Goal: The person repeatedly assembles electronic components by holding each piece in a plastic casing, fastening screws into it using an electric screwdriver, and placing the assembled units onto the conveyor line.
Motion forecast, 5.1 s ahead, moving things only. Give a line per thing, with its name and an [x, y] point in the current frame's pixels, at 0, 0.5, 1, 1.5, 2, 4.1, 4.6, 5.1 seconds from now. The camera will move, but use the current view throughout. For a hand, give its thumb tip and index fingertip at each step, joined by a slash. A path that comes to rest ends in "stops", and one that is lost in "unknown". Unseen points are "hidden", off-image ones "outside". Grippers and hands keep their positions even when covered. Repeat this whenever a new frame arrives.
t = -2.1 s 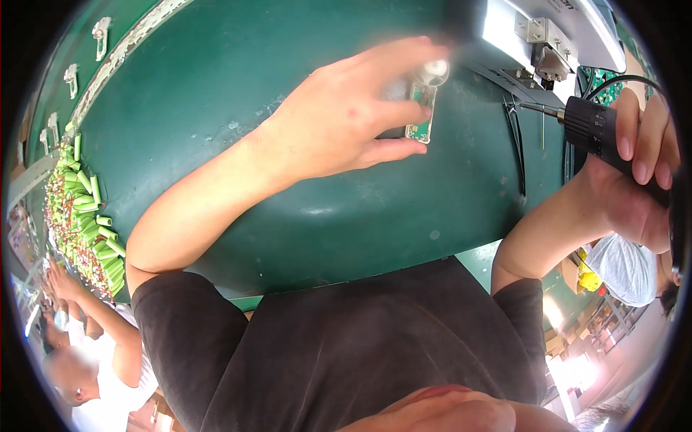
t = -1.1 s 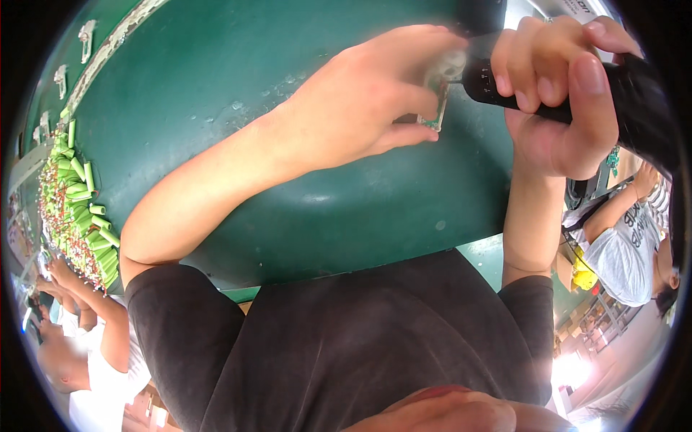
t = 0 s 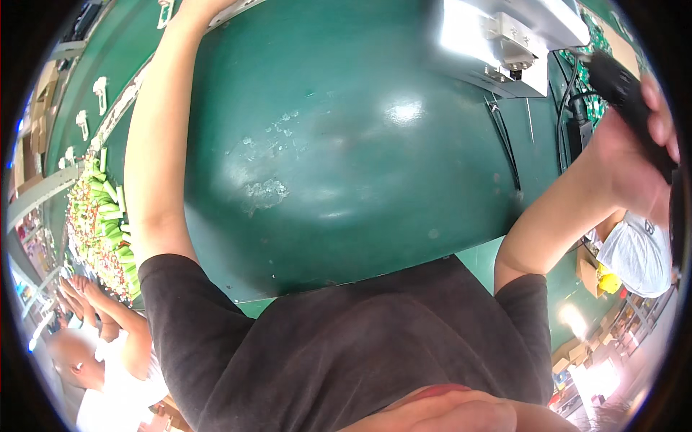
black electric screwdriver: hidden [607, 82] [565, 101] [518, 104] [502, 93] hidden [526, 100] [485, 96]
clear plastic casing with green circuit board: hidden hidden [395, 84] [402, 114] [394, 114] [74, 83] stops
left hand: outside outside [390, 138]/[402, 118] [400, 150]/[410, 129] [402, 151]/[405, 129] [404, 146]/[394, 114] [395, 150]/[400, 121] [391, 152]/[398, 123]

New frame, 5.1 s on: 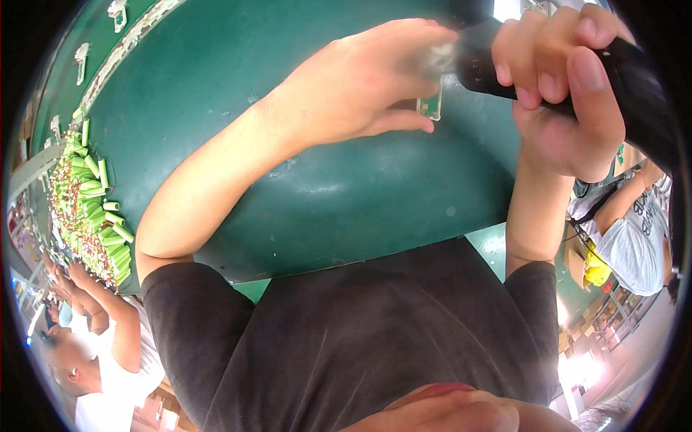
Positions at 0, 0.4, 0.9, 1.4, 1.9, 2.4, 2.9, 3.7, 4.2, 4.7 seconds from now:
black electric screwdriver: [578, 78] [602, 86] [607, 73] [583, 45] [582, 37] [578, 32] [582, 27] [580, 4] hidden [647, 108]
clear plastic casing with green circuit board: [435, 82] [434, 80] outside outside hidden hidden hidden hidden hidden hidden
left hand: [419, 120]/[431, 89] [423, 120]/[425, 90] outside unknown
right hand: [584, 55]/[584, 23] [560, 43]/[552, 25] [513, 38]/outside [498, 28]/outside [495, 28]/outside [493, 27]/outside [492, 27]/outside [480, 32]/outside unknown

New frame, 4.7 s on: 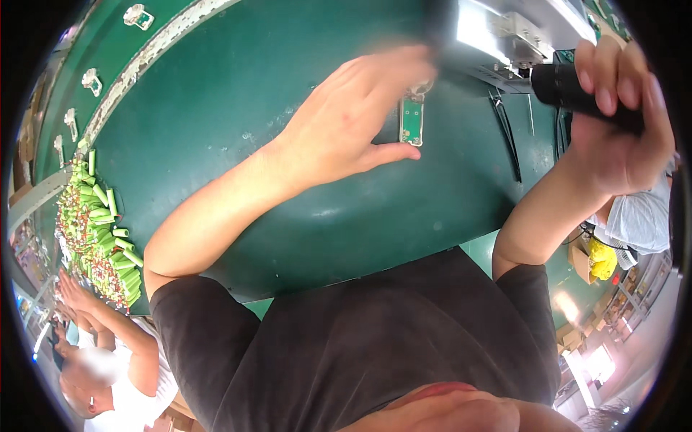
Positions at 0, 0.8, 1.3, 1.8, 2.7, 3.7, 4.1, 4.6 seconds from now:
black electric screwdriver: [616, 103] [518, 95] [525, 100] [519, 90] [525, 18] [592, 94] [534, 88] [530, 82]
clear plastic casing with green circuit board: [413, 110] [403, 100] [409, 102] [405, 100] hidden hidden hidden hidden
left hand: [407, 142]/[425, 72] [407, 149]/[402, 127] [412, 143]/[405, 127] [406, 141]/[393, 125] unknown
right hand: [641, 83]/[628, 83] [534, 73]/[546, 32] [548, 87]/[558, 49] [501, 73]/[525, 37] [423, 67]/outside [625, 107]/[607, 126] [534, 83]/[545, 17] [494, 77]/[512, 13]

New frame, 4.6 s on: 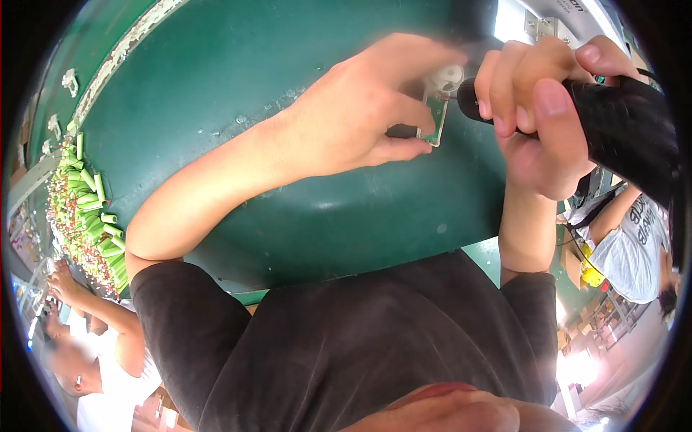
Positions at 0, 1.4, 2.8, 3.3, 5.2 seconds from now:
black electric screwdriver: [589, 121] [577, 47] [575, 138] [586, 150] [666, 176]
clear plastic casing with green circuit board: [438, 105] hidden hidden hidden [98, 38]
right hand: [546, 99]/[590, 39] [438, 62]/[471, 2] [509, 100]/[542, 64] [493, 100]/[549, 56] unknown

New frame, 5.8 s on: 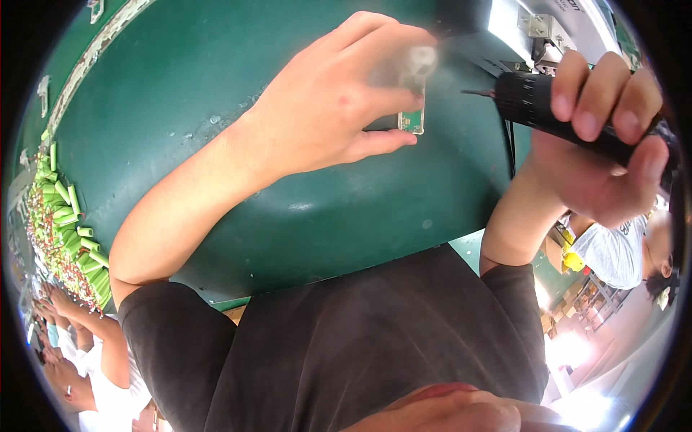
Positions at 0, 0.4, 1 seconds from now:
black electric screwdriver: [600, 121] [577, 132] [604, 163]
left hand: [392, 130]/[410, 102] [407, 129]/[425, 102] [395, 126]/[409, 100]
right hand: [654, 196]/[634, 145] [601, 149]/[638, 83] [520, 115]/[597, 87]

